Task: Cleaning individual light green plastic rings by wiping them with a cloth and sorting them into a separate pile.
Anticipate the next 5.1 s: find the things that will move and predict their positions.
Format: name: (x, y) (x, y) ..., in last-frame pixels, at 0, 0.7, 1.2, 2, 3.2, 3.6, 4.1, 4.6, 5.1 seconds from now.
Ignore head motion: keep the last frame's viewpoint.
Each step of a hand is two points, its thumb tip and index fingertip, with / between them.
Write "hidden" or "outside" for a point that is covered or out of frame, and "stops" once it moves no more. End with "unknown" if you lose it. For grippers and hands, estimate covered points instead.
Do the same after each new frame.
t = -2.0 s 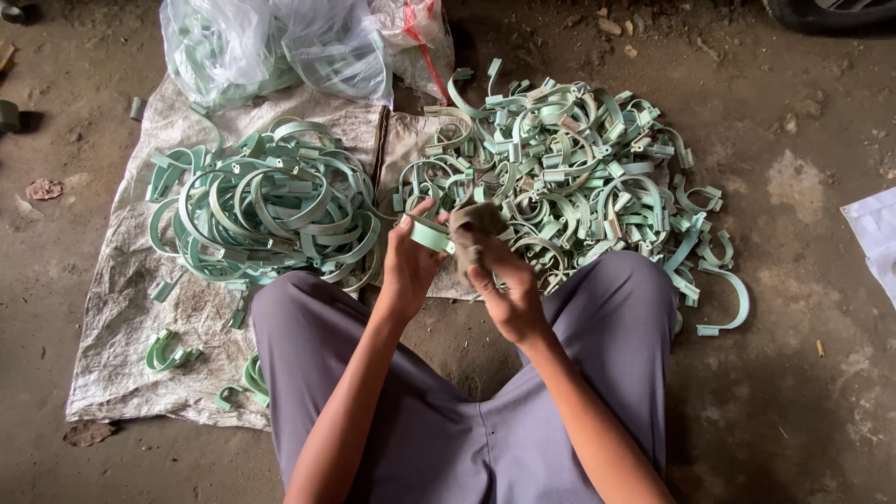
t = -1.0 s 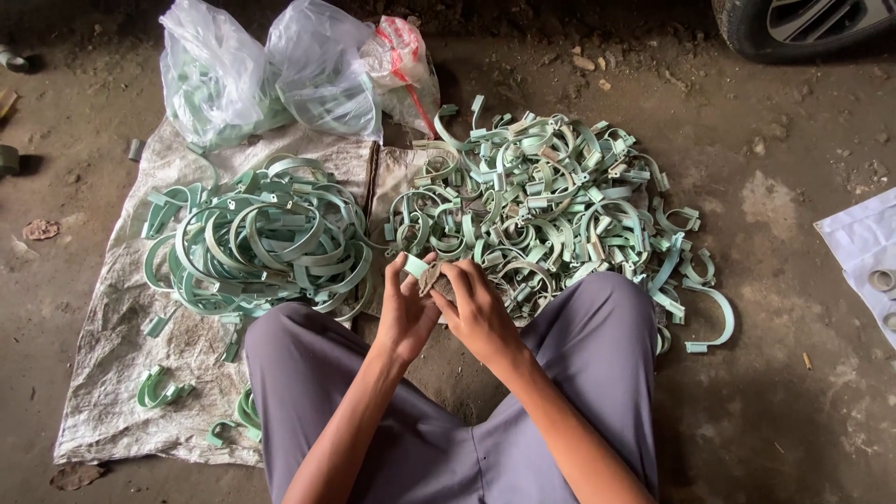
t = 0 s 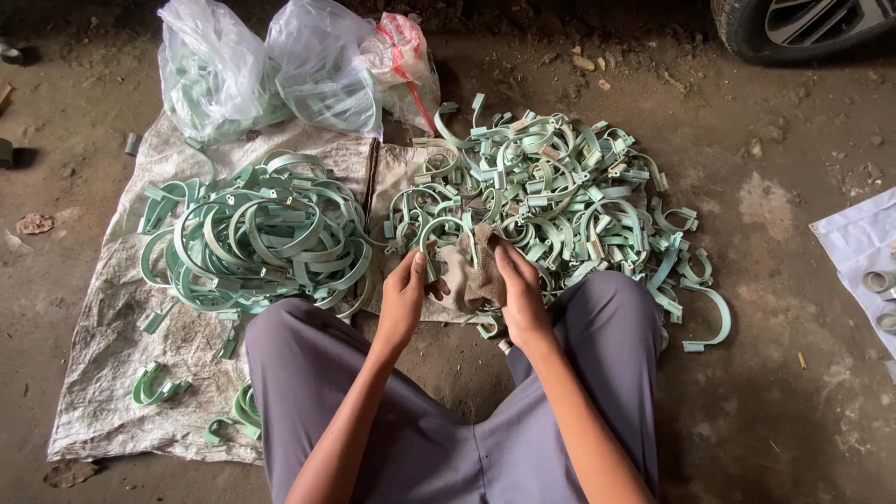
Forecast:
brown wiping cloth: (472, 274) (473, 278) (479, 276) (475, 280) (480, 271) (462, 262) (485, 277) (466, 261) (481, 300)
left hand: (420, 253)/(438, 242) (425, 257)/(438, 242) (424, 255)/(434, 237) (422, 256)/(431, 232) (434, 259)/(447, 240) (425, 255)/(439, 251) (437, 265)/(453, 257) (434, 262)/(447, 254) (430, 261)/(444, 254)
right hand: (493, 249)/(483, 231) (480, 260)/(483, 254) (502, 254)/(493, 244) (485, 256)/(483, 241) (496, 247)/(494, 235) (473, 261)/(484, 232) (484, 255)/(484, 247) (485, 257)/(490, 233) (490, 259)/(491, 258)

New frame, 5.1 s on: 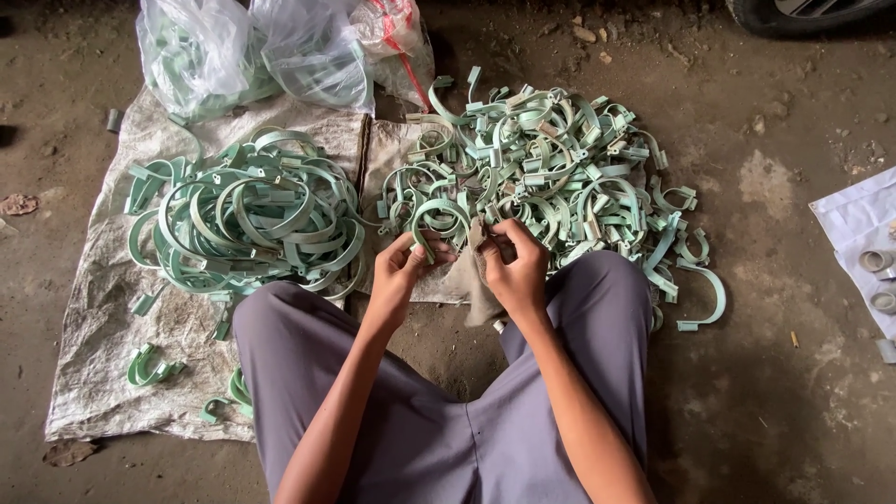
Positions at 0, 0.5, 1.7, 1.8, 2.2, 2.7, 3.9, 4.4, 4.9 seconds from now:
brown wiping cloth: (476, 280) (469, 240) (494, 244) (495, 240) (477, 258) (504, 250) (496, 245) (456, 267) (482, 229)
light green plastic ring: (440, 217) (443, 215) (437, 210) (433, 206) (443, 214) (444, 214) (463, 234) (428, 230) (431, 234)
left hand: (424, 240)/(439, 233) (425, 241)/(437, 235) (419, 236)/(433, 236) (416, 234)/(431, 235) (425, 239)/(439, 239) (427, 239)/(441, 237) (452, 251)/(435, 222) (444, 239)/(442, 230) (450, 249)/(445, 246)
right hand: (486, 239)/(487, 238) (486, 230)/(481, 215) (525, 209)/(519, 216) (517, 211)/(512, 212) (484, 228)/(485, 220) (532, 212)/(525, 224) (504, 225)/(493, 226) (455, 240)/(453, 244) (522, 210)/(517, 216)

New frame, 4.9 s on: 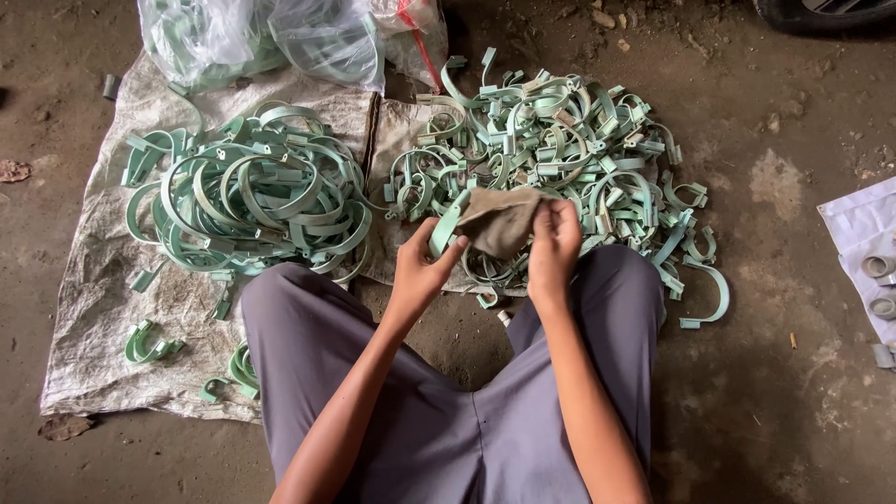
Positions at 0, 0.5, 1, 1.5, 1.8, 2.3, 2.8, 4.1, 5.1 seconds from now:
brown wiping cloth: (500, 221) (472, 237) (465, 268) (466, 266) (485, 294) (492, 256) (481, 270) (471, 282) (503, 228)
light green plastic ring: (448, 224) (444, 244) (428, 264) (434, 265) (435, 269) (436, 256) (438, 259) (397, 241) (460, 266)
left hand: (467, 240)/(462, 237) (446, 230)/(441, 260) (430, 222)/(419, 265) (433, 229)/(434, 269) (429, 227)/(440, 270) (410, 215)/(427, 257) (419, 223)/(445, 260) (358, 209)/(373, 245) (440, 243)/(468, 240)
right hand: (543, 203)/(537, 209) (461, 242)/(456, 226) (444, 261)/(465, 267) (454, 258)/(455, 259) (443, 260)/(466, 265) (478, 239)/(478, 239) (497, 236)/(491, 230) (462, 261)/(454, 250) (532, 222)/(533, 206)

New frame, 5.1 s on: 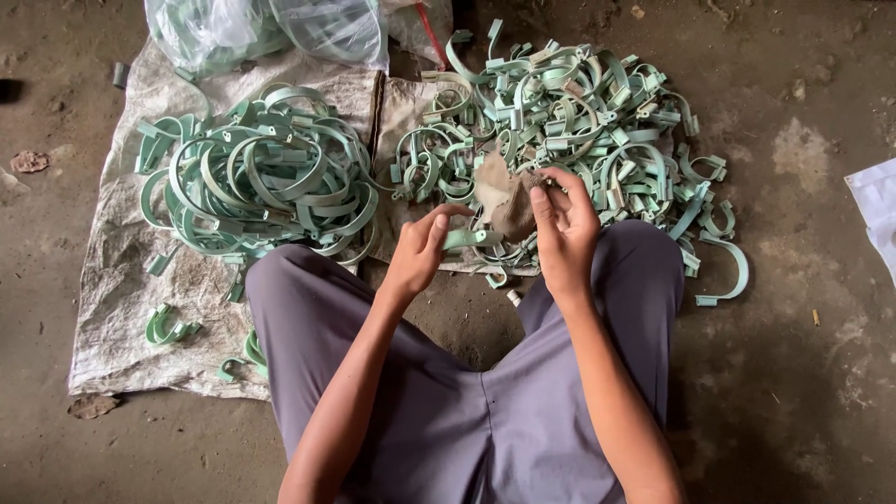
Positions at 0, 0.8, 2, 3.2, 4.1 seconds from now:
brown wiping cloth: (505, 197) (420, 194) hidden (441, 244) (544, 190)
light green plastic ring: (463, 239) (447, 232) (331, 221) hidden hidden
left hand: (442, 215)/(471, 213) (427, 201)/(439, 216) (462, 239)/(456, 243) (436, 230)/(449, 212) (390, 192)/(406, 182)
right hand: (536, 190)/(536, 174) (480, 226)/(484, 224) (345, 174)/(344, 189) (422, 248)/(448, 195) (547, 165)/(552, 165)

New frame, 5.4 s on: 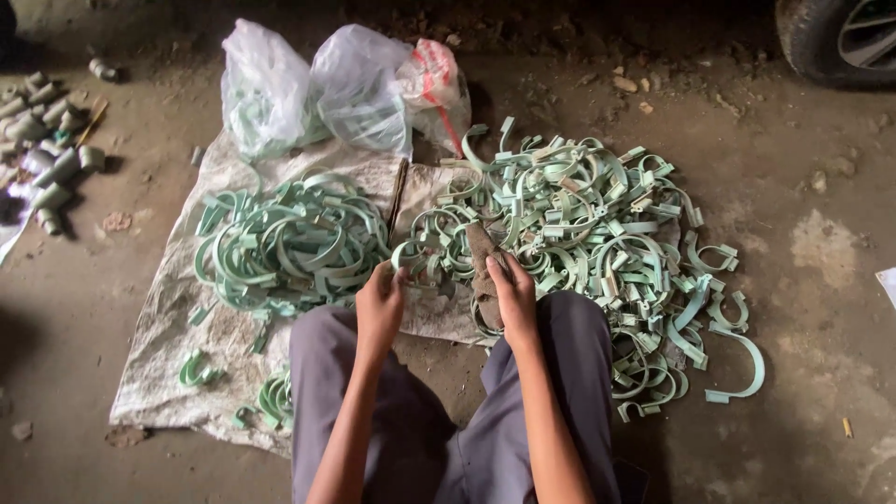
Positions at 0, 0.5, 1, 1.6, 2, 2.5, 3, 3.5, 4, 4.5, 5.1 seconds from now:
brown wiping cloth: (484, 273) (487, 310) (456, 318) (416, 338) (407, 321) (398, 326) (403, 358) (421, 344) (409, 369) (420, 395) (400, 345)
light green plastic ring: (407, 253) (428, 298) (426, 338) (420, 332) (427, 333) (415, 341) (403, 319) (409, 319) (409, 315) (390, 323) (401, 317)
left hand: (403, 277)/(400, 268) (416, 304)/(439, 290) (412, 320)/(433, 311) (399, 336)/(424, 317) (437, 368)/(422, 297) (430, 368)/(406, 298) (409, 368)/(412, 310) (418, 373)/(415, 318) (410, 367)/(415, 317) (401, 390)/(399, 295) (405, 361)/(404, 299)
right hand: (488, 263)/(491, 251) (495, 300)/(487, 280) (430, 327)/(407, 321) (429, 339)/(401, 324) (427, 335)/(403, 312) (412, 347)/(394, 312) (404, 365)/(384, 342) (411, 351)/(383, 328) (410, 365)/(381, 341) (405, 389)/(383, 373) (401, 354)/(383, 331)

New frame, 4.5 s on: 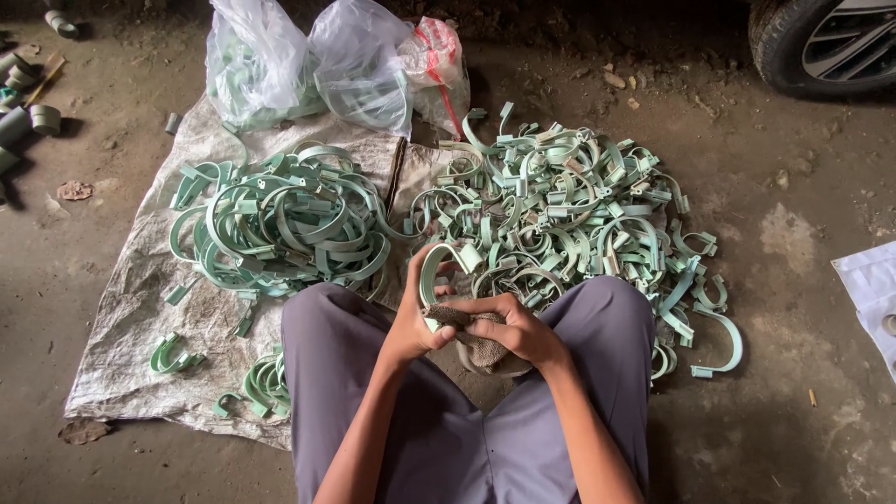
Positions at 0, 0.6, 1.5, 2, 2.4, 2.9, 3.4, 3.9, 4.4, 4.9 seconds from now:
brown wiping cloth: (479, 340) (448, 294) (477, 252) (463, 242) (452, 277) (474, 337) (477, 349) (511, 293) (495, 300) (500, 302)
left hand: (457, 335)/(442, 245) (457, 308)/(442, 252) (443, 269)/(451, 262) (441, 276)/(444, 269) (447, 290)/(445, 265) (463, 316)/(449, 253) (464, 311)/(432, 234) (466, 313)/(422, 237) (465, 331)/(451, 256) (461, 315)/(461, 260)
right hand: (463, 334)/(437, 318) (449, 303)/(429, 279) (471, 260)/(451, 236) (469, 273)/(454, 237) (458, 293)/(441, 258) (457, 311)/(443, 294) (481, 301)/(453, 305) (530, 256)/(521, 238) (514, 267)/(485, 262) (529, 270)/(498, 261)

